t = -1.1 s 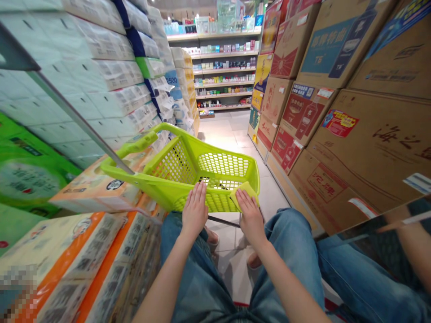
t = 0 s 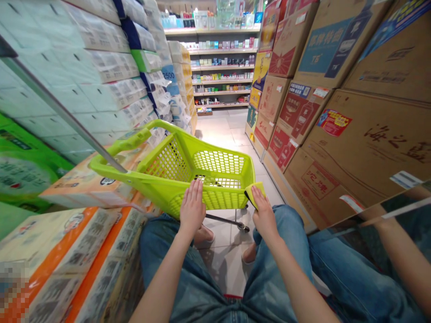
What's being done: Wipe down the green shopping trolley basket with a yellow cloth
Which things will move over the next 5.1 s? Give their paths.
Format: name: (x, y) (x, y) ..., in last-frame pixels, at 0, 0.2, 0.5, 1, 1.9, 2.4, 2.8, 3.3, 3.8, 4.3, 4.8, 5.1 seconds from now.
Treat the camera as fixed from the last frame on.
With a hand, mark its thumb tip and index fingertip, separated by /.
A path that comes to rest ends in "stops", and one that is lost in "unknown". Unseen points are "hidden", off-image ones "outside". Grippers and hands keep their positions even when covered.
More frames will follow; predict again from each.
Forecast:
yellow cleaning cloth: (256, 193) (244, 190) (217, 187) (255, 193) (255, 195) (221, 191) (254, 195) (223, 191) (239, 190) (242, 192) (232, 190) (222, 191)
right hand: (257, 212)/(249, 187) (243, 208)/(235, 185) (216, 203)/(206, 185) (256, 213)/(249, 188) (255, 213)/(251, 188) (223, 211)/(211, 190) (254, 213)/(248, 189) (226, 210)/(212, 189) (237, 210)/(229, 186) (245, 210)/(234, 188) (230, 211)/(221, 189) (225, 210)/(212, 190)

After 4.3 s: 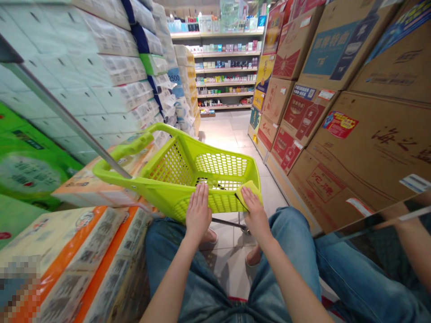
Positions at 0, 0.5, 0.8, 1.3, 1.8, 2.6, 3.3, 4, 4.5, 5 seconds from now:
yellow cleaning cloth: (248, 193) (238, 190) (228, 192) (252, 194) (238, 191) (226, 190) (234, 190) (253, 194) (238, 193) (236, 191)
right hand: (251, 212)/(240, 189) (237, 212)/(227, 190) (231, 211)/(219, 190) (251, 213)/(243, 189) (242, 212)/(229, 190) (229, 210)/(217, 189) (232, 209)/(222, 187) (253, 213)/(245, 189) (241, 213)/(228, 191) (235, 210)/(226, 189)

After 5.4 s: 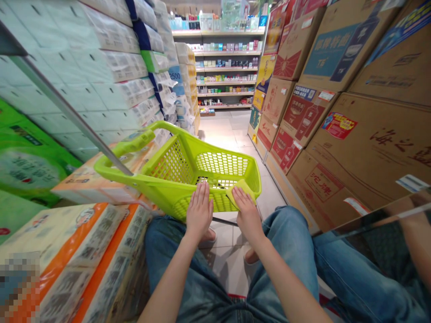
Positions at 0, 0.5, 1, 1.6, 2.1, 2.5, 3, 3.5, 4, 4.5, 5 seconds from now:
yellow cleaning cloth: (241, 190) (239, 189) (253, 193) (223, 188) (262, 195) (221, 188) (263, 195) (224, 189) (262, 194) (223, 188) (260, 195)
right hand: (244, 212)/(231, 190) (237, 209)/(229, 187) (256, 214)/(245, 190) (222, 205)/(214, 186) (265, 214)/(257, 191) (220, 205)/(213, 187) (266, 212)/(256, 189) (218, 199)/(212, 184) (264, 211)/(256, 189) (220, 203)/(212, 186) (262, 213)/(252, 190)

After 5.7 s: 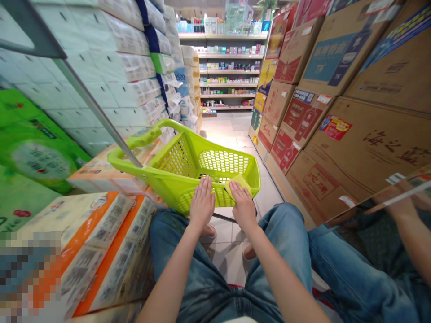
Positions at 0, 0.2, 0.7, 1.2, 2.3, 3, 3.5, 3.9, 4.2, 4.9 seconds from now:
yellow cleaning cloth: (238, 186) (259, 190) (259, 191) (225, 182) (225, 182) (247, 186) (251, 188) (250, 187) (228, 183) (247, 186)
right hand: (239, 204)/(229, 184) (259, 208)/(251, 186) (258, 206)/(253, 184) (218, 191)/(213, 178) (218, 193)/(213, 178) (244, 202)/(238, 182) (254, 207)/(244, 185) (248, 204)/(242, 184) (227, 198)/(217, 181) (243, 200)/(237, 182)

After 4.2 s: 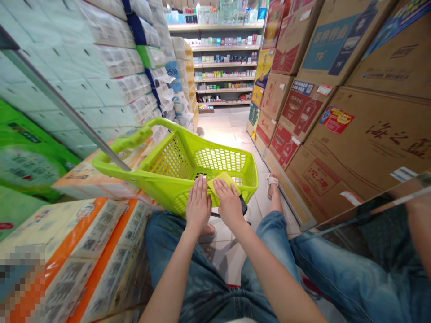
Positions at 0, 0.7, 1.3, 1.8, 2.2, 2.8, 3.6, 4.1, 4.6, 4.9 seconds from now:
yellow cleaning cloth: (224, 184) (244, 186) (250, 188) (231, 184) (237, 185) (227, 185) (248, 187) (237, 185) (244, 186) (221, 185)
right hand: (223, 200)/(213, 182) (240, 201)/(233, 182) (254, 207)/(242, 185) (226, 198)/(219, 181) (238, 205)/(226, 184) (224, 201)/(216, 183) (247, 203)/(240, 183) (238, 203)/(226, 184) (242, 200)/(233, 182) (217, 197)/(209, 182)

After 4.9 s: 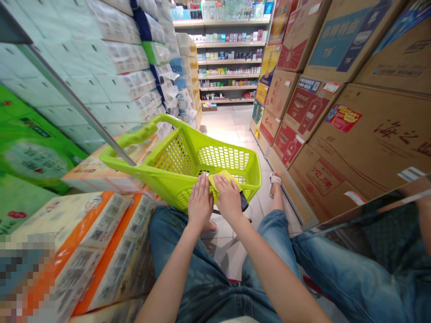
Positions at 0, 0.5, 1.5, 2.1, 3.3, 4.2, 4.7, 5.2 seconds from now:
yellow cleaning cloth: (224, 181) (261, 186) (261, 187) (240, 182) (262, 186) (256, 185) (232, 182) (256, 185)
right hand: (220, 194)/(212, 178) (261, 202)/(252, 181) (260, 203)/(255, 183) (240, 199)/(229, 181) (264, 203)/(256, 182) (258, 203)/(248, 182) (229, 195)/(222, 178) (259, 201)/(249, 182)

